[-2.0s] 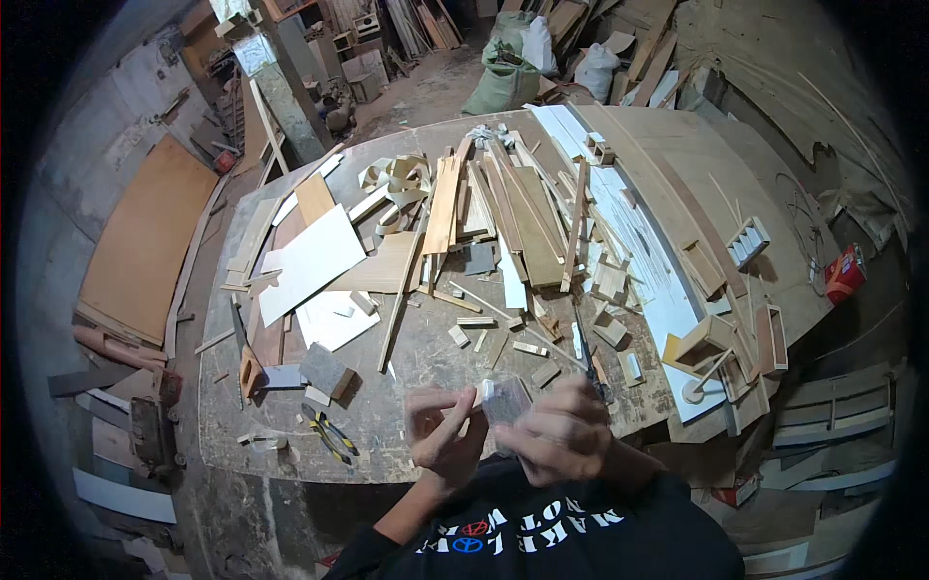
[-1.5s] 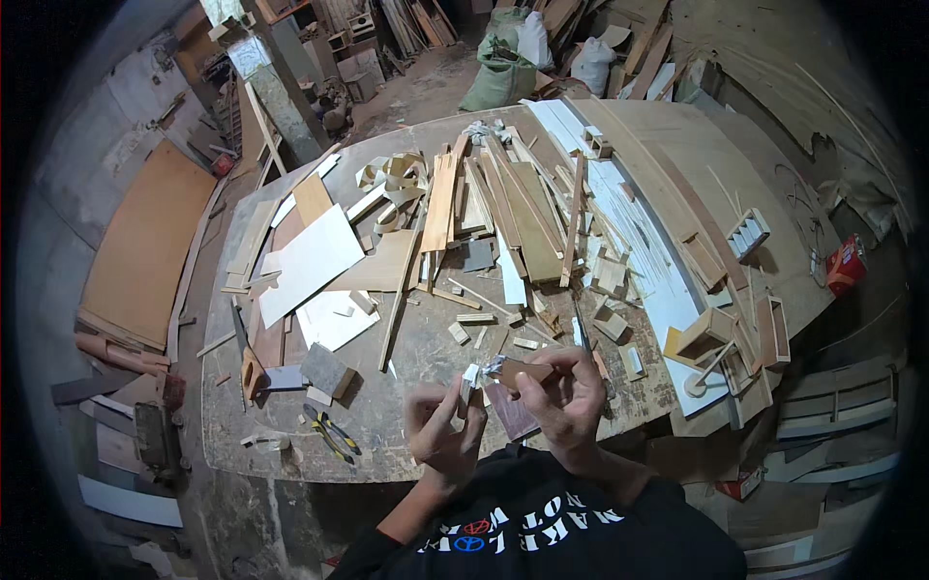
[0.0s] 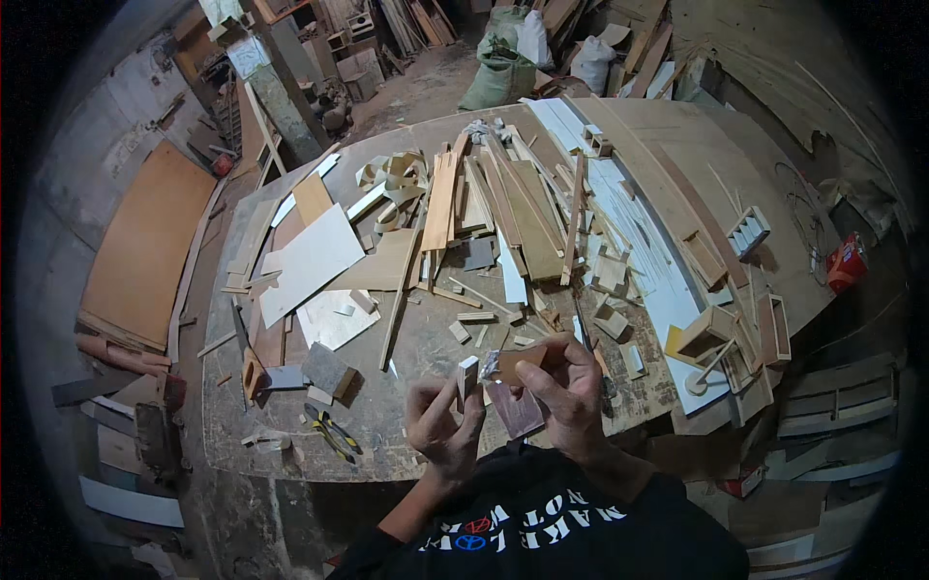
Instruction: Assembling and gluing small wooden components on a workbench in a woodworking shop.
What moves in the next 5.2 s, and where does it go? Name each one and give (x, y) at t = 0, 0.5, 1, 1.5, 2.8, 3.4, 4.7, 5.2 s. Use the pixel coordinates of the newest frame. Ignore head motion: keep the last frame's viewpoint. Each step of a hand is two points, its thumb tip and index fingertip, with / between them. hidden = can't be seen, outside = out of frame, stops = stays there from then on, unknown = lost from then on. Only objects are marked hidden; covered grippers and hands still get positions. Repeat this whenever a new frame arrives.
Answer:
small flat wooden piece: (467, 378) (471, 379) (468, 371) (461, 364) (526, 395) (468, 439) (418, 475) (444, 474)
small orange-brown glue bottle: (520, 361) (505, 365) (521, 358) (539, 350) (600, 364) (618, 390) stops
left hand: (476, 391)/(459, 369) (482, 392)/(465, 372) (474, 385)/(465, 366) (466, 385)/(463, 367) (528, 412)/(520, 391) (478, 452)/(484, 433) (417, 484)/(417, 472) (448, 478)/(445, 469)
right hand: (529, 366)/(529, 353) (518, 366)/(518, 353) (533, 359)/(533, 346) (552, 361)/(558, 335) (608, 385)/(606, 393) (493, 459)/(490, 430) (454, 461)/(446, 449) (452, 460)/(442, 449)

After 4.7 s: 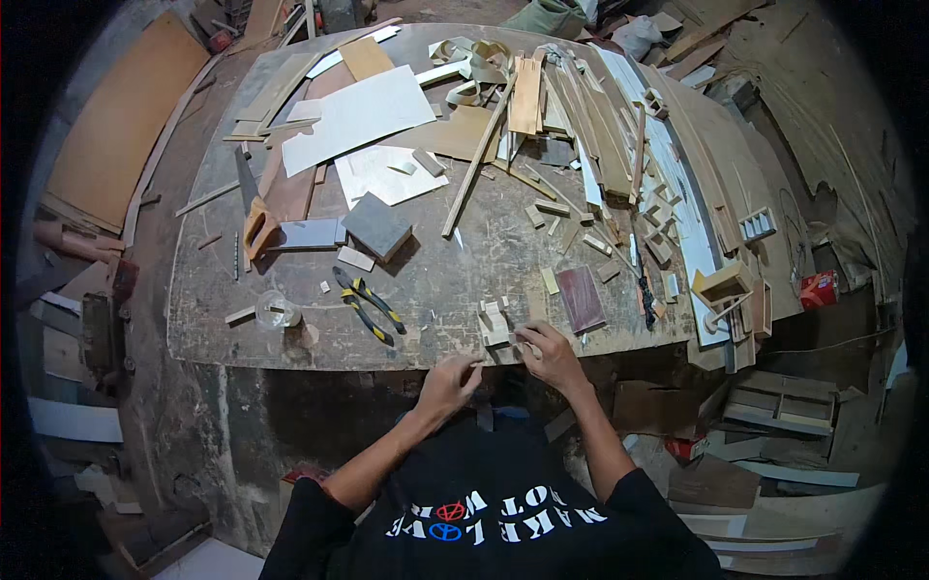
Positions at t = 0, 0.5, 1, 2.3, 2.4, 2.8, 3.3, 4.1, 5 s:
small flat wooden piece: (480, 361) (504, 364) (497, 349) stops
left hand: (478, 372)/(479, 358) (509, 368)/(505, 357) (504, 357)/(497, 340) stops
right hand: (529, 346)/(523, 331) (520, 346)/(512, 332) (515, 347)/(504, 325) stops

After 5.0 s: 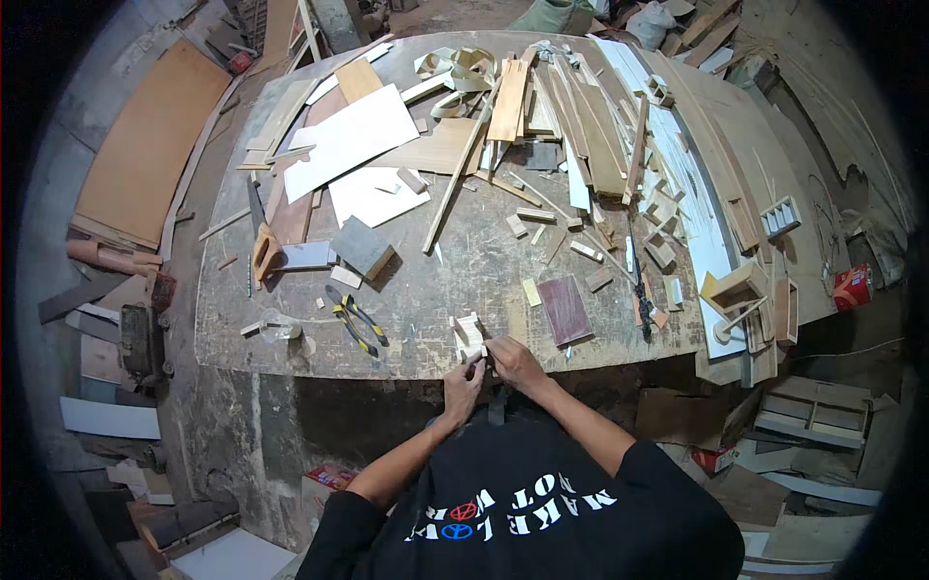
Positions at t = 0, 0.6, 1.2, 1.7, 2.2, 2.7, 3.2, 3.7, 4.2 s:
left hand: (483, 363)/(478, 353) (483, 364)/(479, 353) (483, 364)/(480, 354) (483, 366)/(478, 353) (481, 365)/(477, 356) (479, 364)/(477, 356) (479, 362)/(476, 354) (481, 381)/(475, 379) (430, 346)/(436, 340)
right hand: (495, 354)/(489, 343) (497, 357)/(488, 344) (497, 358)/(487, 344) (497, 357)/(487, 342) (492, 357)/(488, 343) (494, 358)/(488, 343) (493, 356)/(488, 344) (506, 361)/(506, 349) (504, 330)/(498, 324)

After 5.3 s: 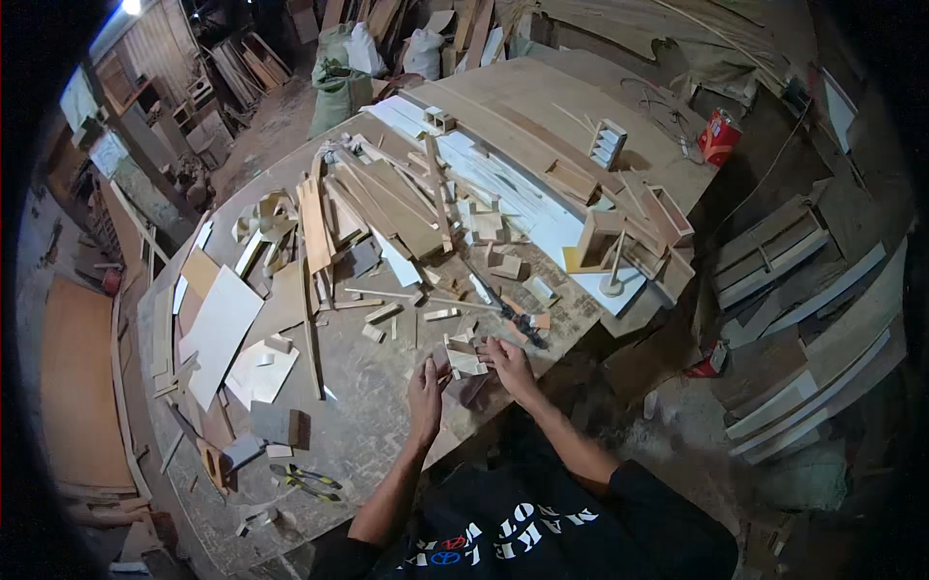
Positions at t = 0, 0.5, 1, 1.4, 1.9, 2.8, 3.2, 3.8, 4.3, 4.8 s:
miniature wooden chair assembly: (464, 355) (535, 227) (537, 212) (544, 232) (548, 220) stops
miniature square wooden table: (486, 226) (486, 226) (486, 226) (486, 226) (486, 226) (479, 217) (478, 199) (446, 284) (373, 391) (380, 432)
left hand: (429, 362)/(435, 354) (505, 228)/(510, 230) (515, 209)/(519, 214) (527, 232)/(521, 237) (514, 242)/(511, 245) (457, 208)/(463, 219) (448, 194)/(445, 190) (433, 321)/(413, 297) (376, 421)/(372, 417) (371, 447)/(382, 457)
right hand: (490, 340)/(482, 342) (571, 185)/(550, 202) (560, 168)/(546, 193) (558, 193)/(553, 213) (576, 166)/(567, 178) (500, 214)/(494, 218) (512, 197)/(492, 203) (477, 267)/(456, 282) (406, 379)/(404, 374) (407, 425)/(414, 423)

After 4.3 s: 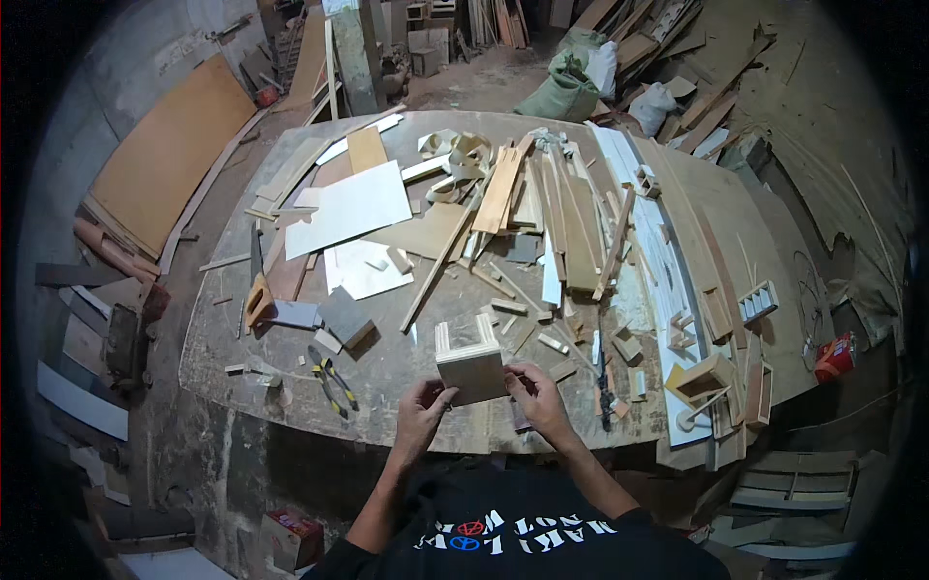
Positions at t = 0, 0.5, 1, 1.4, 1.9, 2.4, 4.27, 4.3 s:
miniature square wooden table: (470, 365) (435, 396) (433, 405) (433, 405) (432, 403) (436, 394) (441, 361) (441, 361)
left hand: (452, 391)/(450, 384) (418, 402)/(418, 416) (408, 410)/(409, 414) (390, 407)/(397, 409) (388, 402)/(394, 406) (378, 411)/(378, 415) (407, 405)/(410, 404) (406, 404)/(409, 403)
right hand: (508, 378)/(505, 372) (461, 408)/(466, 410) (470, 414)/(477, 408) (486, 423)/(491, 420) (458, 410)/(466, 402) (450, 393)/(454, 389) (487, 354)/(491, 345) (489, 356)/(493, 349)

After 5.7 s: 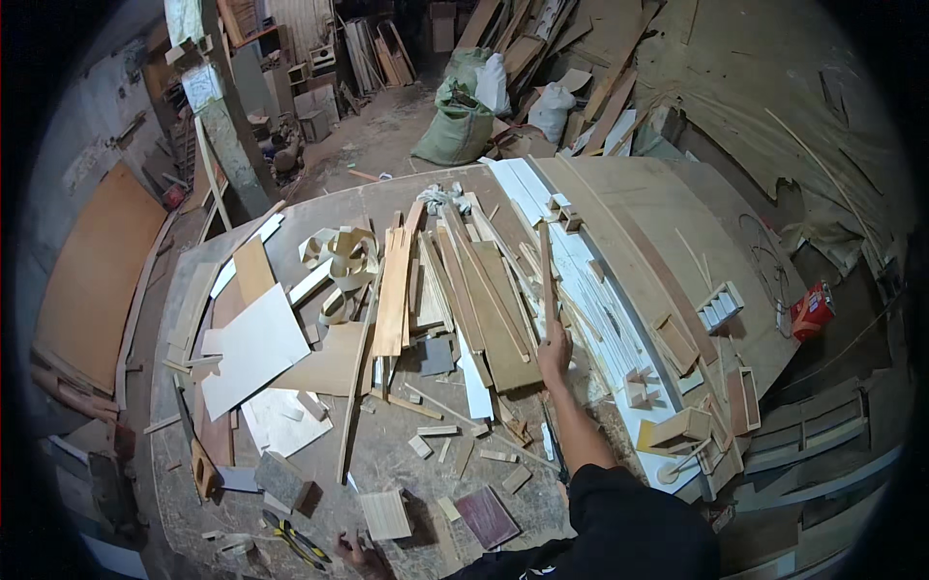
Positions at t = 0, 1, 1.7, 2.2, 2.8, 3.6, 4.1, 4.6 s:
long reddish-brown wooden strip: (549, 283) (549, 282) (532, 296) stops
short wooden block: (597, 271) (597, 271) (597, 271) (596, 271) (593, 273) (377, 499) (379, 491) (379, 492)
left hand: (359, 543)/(355, 527) (345, 535)/(335, 530) (503, 407)/(511, 394) (481, 452)/(473, 442) (494, 488)/(497, 477) (377, 504)/(363, 480) (365, 490)/(361, 471) (375, 493)/(371, 475)
right hand: (546, 339)/(554, 323) (543, 329)/(552, 323) (536, 341)/(537, 328) (589, 296)/(595, 282) (599, 276)/(604, 276) (403, 483)/(400, 474) stops

